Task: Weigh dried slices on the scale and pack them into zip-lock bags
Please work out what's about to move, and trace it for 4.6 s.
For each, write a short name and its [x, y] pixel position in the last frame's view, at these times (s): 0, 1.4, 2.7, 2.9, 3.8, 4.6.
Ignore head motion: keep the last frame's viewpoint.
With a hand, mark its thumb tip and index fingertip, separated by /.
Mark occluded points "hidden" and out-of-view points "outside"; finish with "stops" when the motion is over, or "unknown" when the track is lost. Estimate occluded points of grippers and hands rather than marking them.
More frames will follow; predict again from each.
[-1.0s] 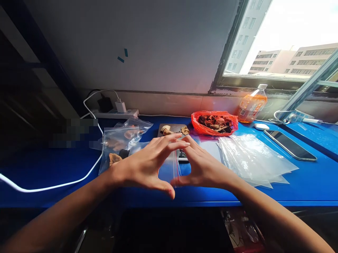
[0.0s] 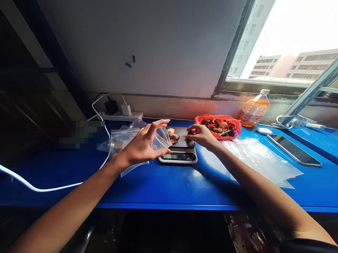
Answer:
clear zip-lock bag: [145, 148] [139, 143] [158, 154] [161, 159] [155, 156] [132, 141]
pale dried slice: [172, 135] [164, 126] [163, 159] [168, 162] [164, 159] [141, 142]
brown dried slice: [190, 134] [167, 126] [163, 172] [169, 177] [162, 174] [141, 152]
left hand: [168, 152]/[169, 122] [168, 145]/[155, 115] [154, 127]/[153, 128] [158, 131]/[157, 135] [155, 126]/[157, 129] [124, 117]/[131, 115]
right hand: [188, 137]/[187, 133] [165, 131]/[160, 123] [178, 130]/[179, 126] [172, 135]/[169, 127] [176, 134]/[172, 125] [228, 125]/[223, 124]

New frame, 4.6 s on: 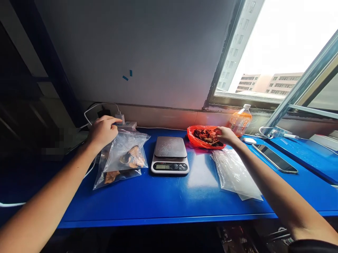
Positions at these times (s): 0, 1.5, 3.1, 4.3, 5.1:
clear zip-lock bag: [126, 151] [132, 160] stops
left hand: [119, 127]/[126, 124] [140, 144]/[143, 143] [142, 146]/[146, 146] [144, 161]/[146, 147] [150, 142]/[151, 139]
right hand: [218, 136]/[214, 134] [209, 140]/[204, 137] [179, 143]/[177, 142] unknown

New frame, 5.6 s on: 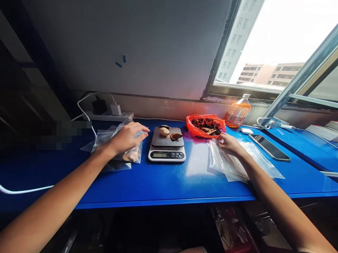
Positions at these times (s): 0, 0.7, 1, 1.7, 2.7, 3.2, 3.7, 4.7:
clear zip-lock bag: [230, 159] [228, 157] [214, 129] [141, 156] [142, 161] [141, 160] [150, 153] [145, 162]
left hand: [147, 134]/[149, 132] [147, 135]/[150, 134] [151, 131]/[153, 130] [148, 140]/[154, 144] [139, 147]/[140, 140] [144, 137]/[151, 132] [166, 148]/[172, 149] [160, 149]/[163, 154]
right hand: [219, 143]/[217, 143] [220, 135]/[216, 135] [213, 114]/[208, 110] [166, 147]/[162, 147] [162, 149]/[163, 151] [164, 147]/[164, 151] [169, 144]/[170, 141] [168, 158]/[164, 159]

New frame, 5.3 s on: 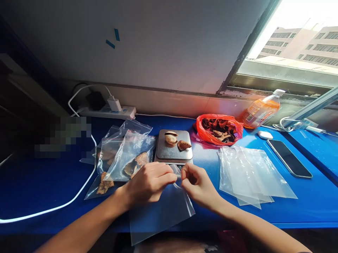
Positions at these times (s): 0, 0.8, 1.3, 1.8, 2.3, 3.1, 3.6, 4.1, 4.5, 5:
round pale dried slice: [171, 138] [171, 138] [171, 138] [171, 138] [171, 138] [142, 146] [151, 157] [159, 163] [161, 175] [162, 179]
dark curled dried slice: [184, 145] [184, 145] [184, 145] [183, 146] [170, 145] [153, 160] [141, 170] [162, 173] [170, 184] [169, 188]
clear zip-lock bag: [161, 207] [159, 189] [154, 184] [138, 157] [143, 156] [133, 156] [144, 167] [154, 172] [158, 186] [154, 187]
left hand: [169, 178]/[173, 185] [177, 209]/[187, 179] [175, 200]/[189, 183] [157, 160]/[156, 132] [158, 164]/[157, 137] [158, 158]/[142, 128] [140, 137]/[139, 133] [146, 145]/[146, 149] [152, 153]/[150, 157] [153, 153]/[153, 157]
right hand: [181, 183]/[183, 183] [176, 205]/[172, 161] [178, 188]/[171, 179] [190, 158]/[186, 151] [177, 147]/[172, 147] [152, 149]/[151, 142] [170, 148]/[172, 150] [162, 149]/[162, 137] [161, 155]/[151, 154] [162, 157]/[149, 149]

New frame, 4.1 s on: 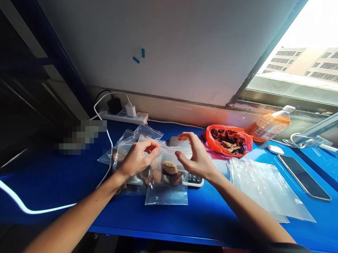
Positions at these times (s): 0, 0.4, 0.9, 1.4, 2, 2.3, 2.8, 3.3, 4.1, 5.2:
round pale dried slice: [170, 168] [172, 180] [173, 183] [168, 183] [157, 160] [162, 161] [163, 161] [140, 141] hidden hidden
dark curled dried slice: [173, 178] [182, 190] [181, 191] [176, 190] [163, 166] [168, 169] [170, 174] [141, 151] hidden hidden
clear zip-lock bag: [167, 176] [173, 189] [170, 187] [164, 187] [154, 162] [159, 170] [164, 175] [136, 150] [137, 156] [137, 156]
left hand: [162, 149]/[161, 152] [168, 157]/[165, 161] [169, 156]/[168, 161] [166, 156]/[164, 163] [146, 138]/[144, 141] [152, 139]/[149, 143] [156, 141]/[154, 144] [135, 121]/[132, 117] [155, 142]/[155, 136] [157, 144]/[158, 141]
right hand: [177, 154]/[177, 142] [176, 159]/[166, 157] [177, 161]/[166, 152] [170, 167]/[163, 160] [187, 150]/[180, 144] [189, 148]/[185, 145] [188, 149]/[185, 151] [229, 147]/[231, 153] [236, 146]/[233, 145] [226, 146]/[223, 143]

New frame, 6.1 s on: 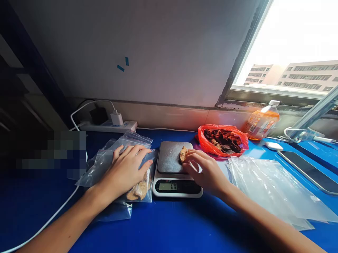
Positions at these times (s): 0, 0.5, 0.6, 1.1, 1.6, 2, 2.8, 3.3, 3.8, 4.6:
brown dried slice: hidden hidden hidden [217, 134] [170, 153] [171, 158] stops
clear zip-lock bag: hidden hidden hidden hidden hidden [258, 195] [258, 195] [258, 195] [253, 195] [251, 198]
left hand: [149, 161]/[152, 156] [148, 159]/[150, 154] [147, 159]/[150, 154] [150, 161]/[153, 155] [149, 161]/[153, 156] [149, 163]/[152, 157] [135, 147]/[136, 144] [141, 152]/[144, 146] [142, 155]/[146, 149] [147, 156]/[152, 150]
right hand: [185, 166]/[184, 166] [219, 137]/[217, 140] [210, 139]/[209, 135] [219, 134]/[216, 130] [176, 146]/[169, 150] [192, 140]/[184, 139] [236, 170]/[228, 166] [232, 168]/[225, 159] [235, 166]/[226, 156] [239, 156]/[234, 149]

